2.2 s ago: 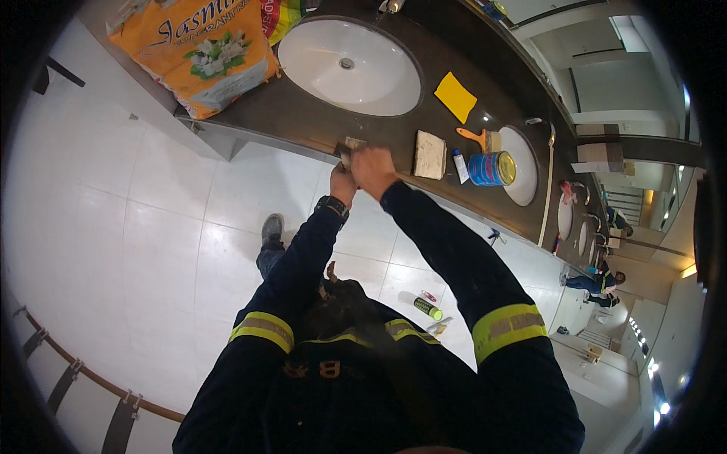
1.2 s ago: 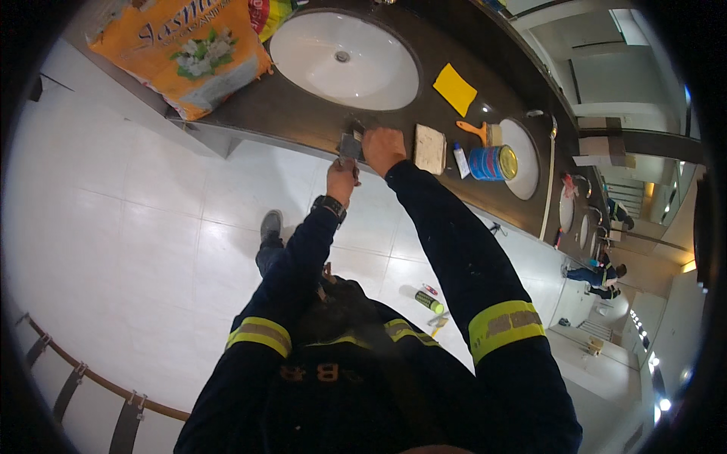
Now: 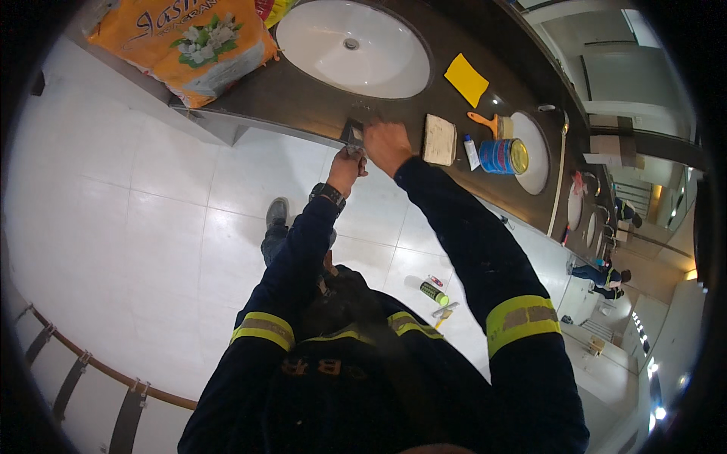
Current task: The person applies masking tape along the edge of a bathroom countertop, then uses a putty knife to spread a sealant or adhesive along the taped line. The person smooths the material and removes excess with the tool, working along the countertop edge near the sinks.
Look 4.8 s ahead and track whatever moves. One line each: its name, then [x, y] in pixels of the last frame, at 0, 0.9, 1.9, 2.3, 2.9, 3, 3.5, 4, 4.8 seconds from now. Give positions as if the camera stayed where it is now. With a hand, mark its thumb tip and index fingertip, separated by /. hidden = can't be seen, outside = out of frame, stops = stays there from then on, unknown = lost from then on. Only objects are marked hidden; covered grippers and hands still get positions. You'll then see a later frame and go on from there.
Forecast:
wide scraper with wooden grip: [358, 133] [371, 107] [361, 152] [352, 151] [353, 133] [353, 143] [355, 126] [367, 132] [355, 146]
right hand: [365, 144]/[372, 143] [378, 119]/[382, 120] [372, 157]/[376, 155] [363, 149]/[366, 145] [361, 145]/[367, 148] [364, 145]/[370, 146] [363, 131]/[368, 134] [374, 142]/[380, 143] [367, 147]/[373, 146]

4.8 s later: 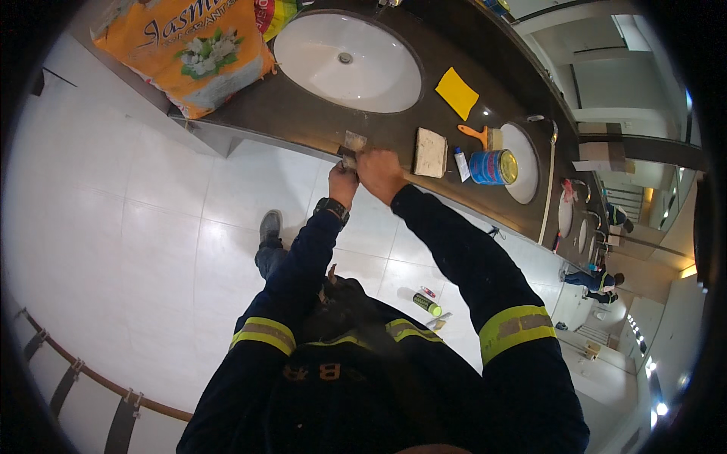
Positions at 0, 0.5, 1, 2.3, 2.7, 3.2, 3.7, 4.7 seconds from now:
narrow metal putty knife: [351, 148] [351, 152] [351, 151] [353, 147] [354, 149] [353, 154] [356, 151] [350, 163]
wide scraper with wooden grip: [348, 157] [354, 133] [350, 165] [349, 161] [365, 167] [358, 147] [378, 122] [365, 143]
right hand: [360, 157]/[365, 157] [362, 144]/[367, 145] [360, 172]/[363, 171] [363, 169]/[369, 171] [378, 173]/[380, 169] [368, 159]/[372, 159] [377, 134]/[385, 116] [368, 149]/[376, 133]

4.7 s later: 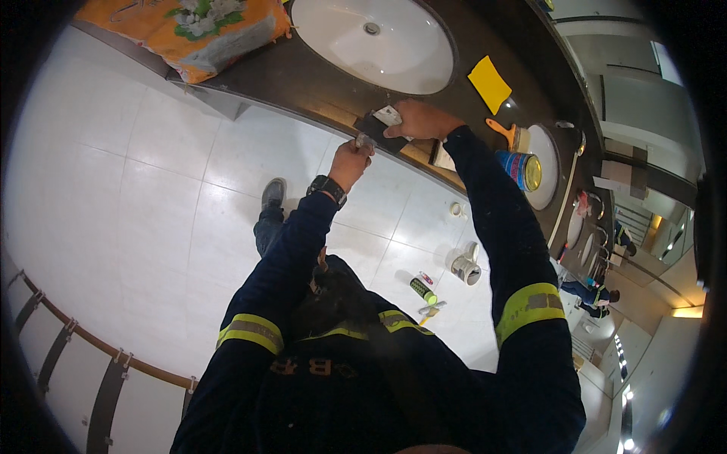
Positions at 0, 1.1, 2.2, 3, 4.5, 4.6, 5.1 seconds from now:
narrow metal putty knife: [363, 142] [365, 131] [368, 129] [362, 132] [362, 132] [344, 122] [389, 138]
wide scraper with wooden grip: [383, 123] [375, 131] [364, 136] [365, 124] [391, 109] [389, 115] [361, 130]
left hand: [370, 142]/[371, 151] [369, 140]/[373, 145] [369, 142]/[371, 148] [369, 140]/[371, 145] [363, 140]/[368, 148] [346, 134]/[353, 141] [388, 165]/[386, 164]
right hand: [387, 130]/[397, 113] [380, 134]/[386, 133] [375, 135]/[378, 131] [373, 128]/[378, 129] [396, 122]/[399, 117] [388, 125]/[394, 114] [385, 153]/[385, 148]

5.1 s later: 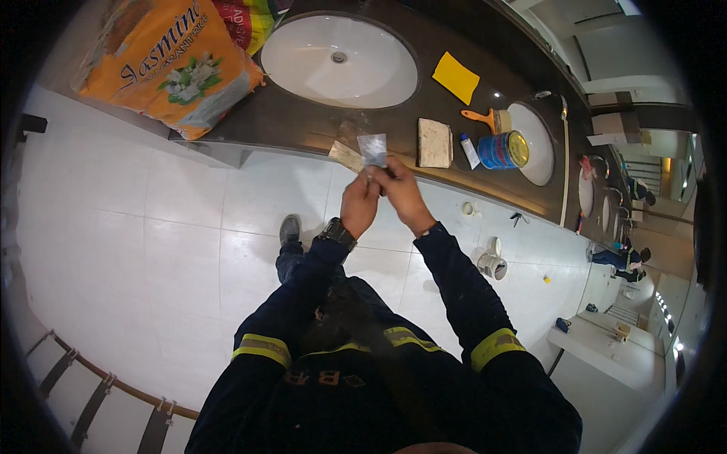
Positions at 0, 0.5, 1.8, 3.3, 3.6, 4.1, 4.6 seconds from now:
narrow metal putty knife: [374, 153] [377, 154] [372, 151] [364, 142] [357, 135] hidden hidden
wide scraper with wooden grip: [348, 152] [355, 147] [356, 149] [359, 147] [354, 144] [358, 137] [361, 138]
left hand: [378, 178]/[377, 177] [363, 161]/[369, 171] [367, 156]/[372, 163] [370, 157]/[375, 165] [371, 156]/[371, 161] [356, 151]/[357, 152] [356, 154]/[356, 154]
right hand: [372, 167]/[373, 163] [387, 165]/[391, 163] [378, 162]/[382, 160] [368, 155]/[373, 151] [360, 146]/[367, 146] [354, 155]/[358, 150] [351, 153]/[357, 149]

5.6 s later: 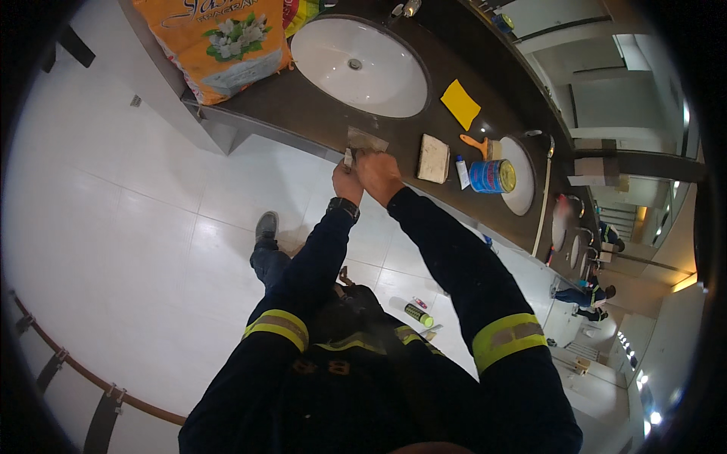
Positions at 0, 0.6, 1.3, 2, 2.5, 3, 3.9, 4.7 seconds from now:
narrow metal putty knife: hidden hidden hidden hidden [356, 137] [379, 153] [378, 184] [432, 246]
wide scraper with wooden grip: [361, 144] [354, 154] [358, 146] [362, 145] [352, 152] [356, 156] [280, 127] [429, 190]
left hand: [355, 157]/[357, 157] [359, 158]/[357, 159] [357, 159]/[356, 160] [355, 157]/[356, 157] [357, 157]/[358, 158] [346, 156]/[350, 160] [261, 135]/[264, 134] [411, 173]/[410, 169]
right hand: [359, 163]/[363, 160] [355, 146]/[360, 143] [357, 155]/[362, 154] [360, 159]/[363, 157] [361, 142]/[365, 144] [381, 159]/[385, 155] [386, 179]/[373, 186] [430, 246]/[438, 239]

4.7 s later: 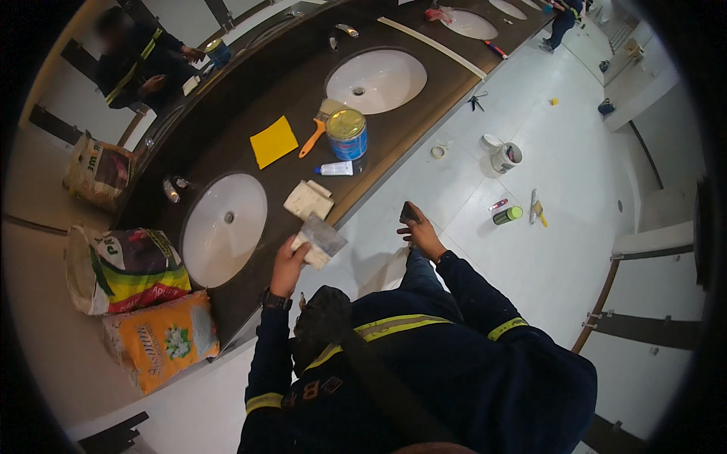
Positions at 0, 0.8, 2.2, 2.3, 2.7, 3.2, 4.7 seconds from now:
narrow metal putty knife: [409, 215] [463, 190] [459, 189] [456, 188] [467, 192] [466, 180] [440, 116]
wide scraper with wooden grip: [318, 242] [395, 145] stops
round gold can lid: [345, 125] [345, 125] [337, 112] [320, 121] [273, 162] [278, 155] [285, 141]
left hand: [306, 242]/[307, 235] [370, 169]/[373, 172] [346, 113]/[335, 107] [308, 110]/[311, 107] [238, 165]/[263, 154] [247, 158]/[257, 163] [367, 148]/[338, 125]
right hand: [406, 219]/[407, 202] [468, 190]/[465, 191] [466, 191]/[463, 191] [464, 189]/[461, 190] [476, 189]/[473, 191] [475, 183]/[474, 181] [456, 120]/[454, 123]

